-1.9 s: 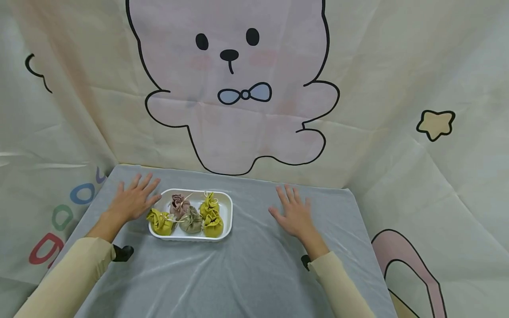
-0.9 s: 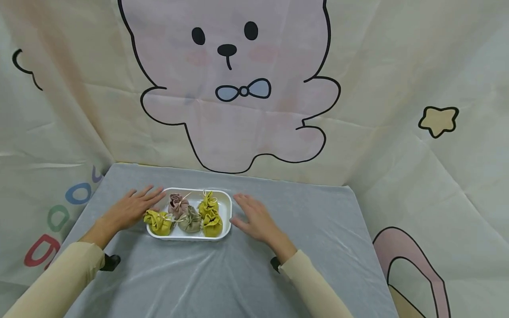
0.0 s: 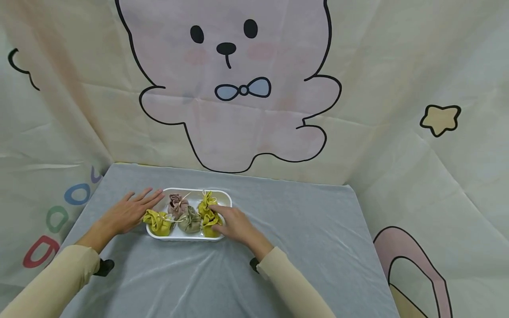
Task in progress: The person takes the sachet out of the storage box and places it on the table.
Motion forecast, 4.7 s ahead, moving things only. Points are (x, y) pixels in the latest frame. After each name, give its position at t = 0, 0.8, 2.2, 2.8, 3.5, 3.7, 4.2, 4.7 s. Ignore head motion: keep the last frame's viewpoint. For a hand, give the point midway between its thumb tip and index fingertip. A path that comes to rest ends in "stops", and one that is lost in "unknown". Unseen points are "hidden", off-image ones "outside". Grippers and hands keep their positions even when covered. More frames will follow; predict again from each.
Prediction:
yellow drawstring sachet: (210, 225) (210, 225) (212, 224) (226, 214) (264, 210) (269, 211) stops
right hand: (212, 218) (209, 218) (213, 211) (229, 203) (269, 200) (274, 202) (276, 203) (264, 197)

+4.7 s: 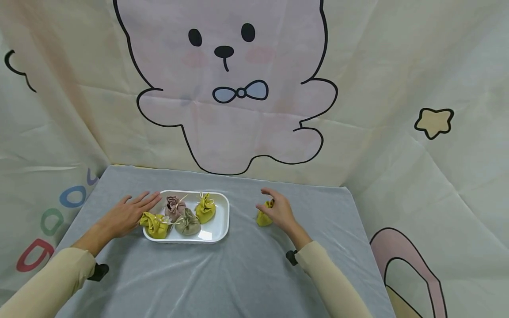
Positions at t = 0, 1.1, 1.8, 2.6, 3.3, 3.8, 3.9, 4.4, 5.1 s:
right hand: (261, 199) (214, 200) (205, 203) (203, 205) (203, 204) (205, 202) (206, 202) (207, 202) (214, 197)

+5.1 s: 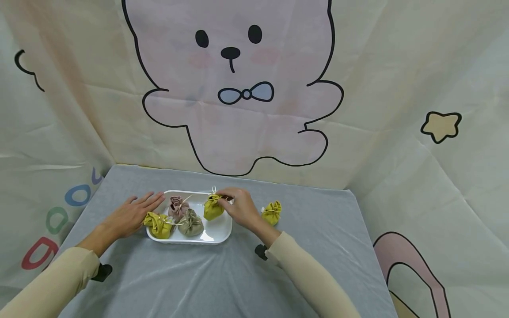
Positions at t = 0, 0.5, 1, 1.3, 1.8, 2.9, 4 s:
yellow drawstring sachet: (213, 208) (222, 208) (236, 203) (246, 206) (251, 210) stops
right hand: (218, 198) (227, 198) (244, 195) (253, 198) (258, 203) (244, 200) (202, 210)

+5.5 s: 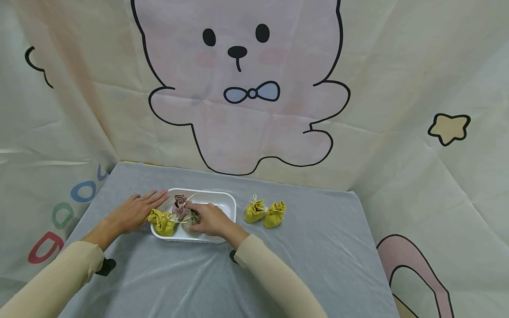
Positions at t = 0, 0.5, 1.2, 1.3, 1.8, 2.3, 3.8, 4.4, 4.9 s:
gray-green drawstring sachet: (192, 222) (192, 222) (193, 222) (193, 222) (194, 222) (202, 220) (241, 219) (249, 223) (251, 228)
right hand: (189, 220) (191, 217) (191, 216) (191, 216) (194, 215) (203, 212) (246, 213) (255, 218) (256, 222)

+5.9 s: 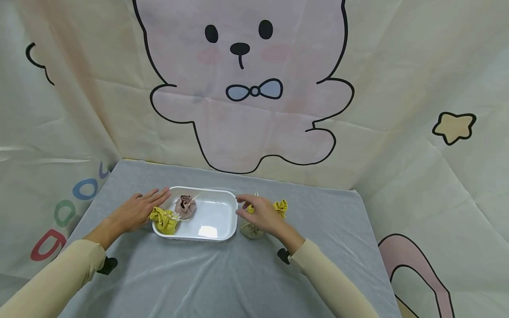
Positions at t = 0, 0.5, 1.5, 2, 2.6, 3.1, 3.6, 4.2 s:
pink drawstring sachet: (185, 207) (185, 207) (185, 207) (185, 207) (184, 209) (185, 210) (192, 213) (201, 210)
right hand: (239, 207) (211, 203) (189, 201) (183, 204) (186, 203) (188, 203) (192, 203) (204, 200)

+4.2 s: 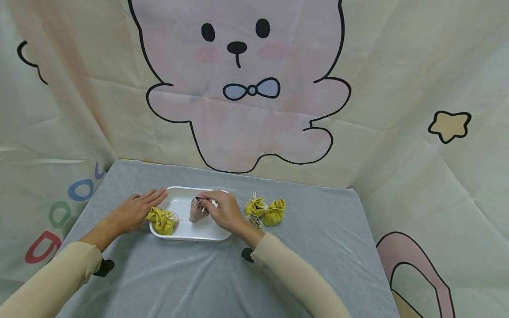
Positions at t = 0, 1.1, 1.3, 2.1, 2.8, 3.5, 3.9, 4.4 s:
pink drawstring sachet: (198, 210) (238, 206) (246, 208) (273, 221) (272, 233) (269, 241) stops
right hand: (201, 200) (249, 196) (259, 198) (286, 211) (283, 224) (275, 231) (273, 222) (234, 214)

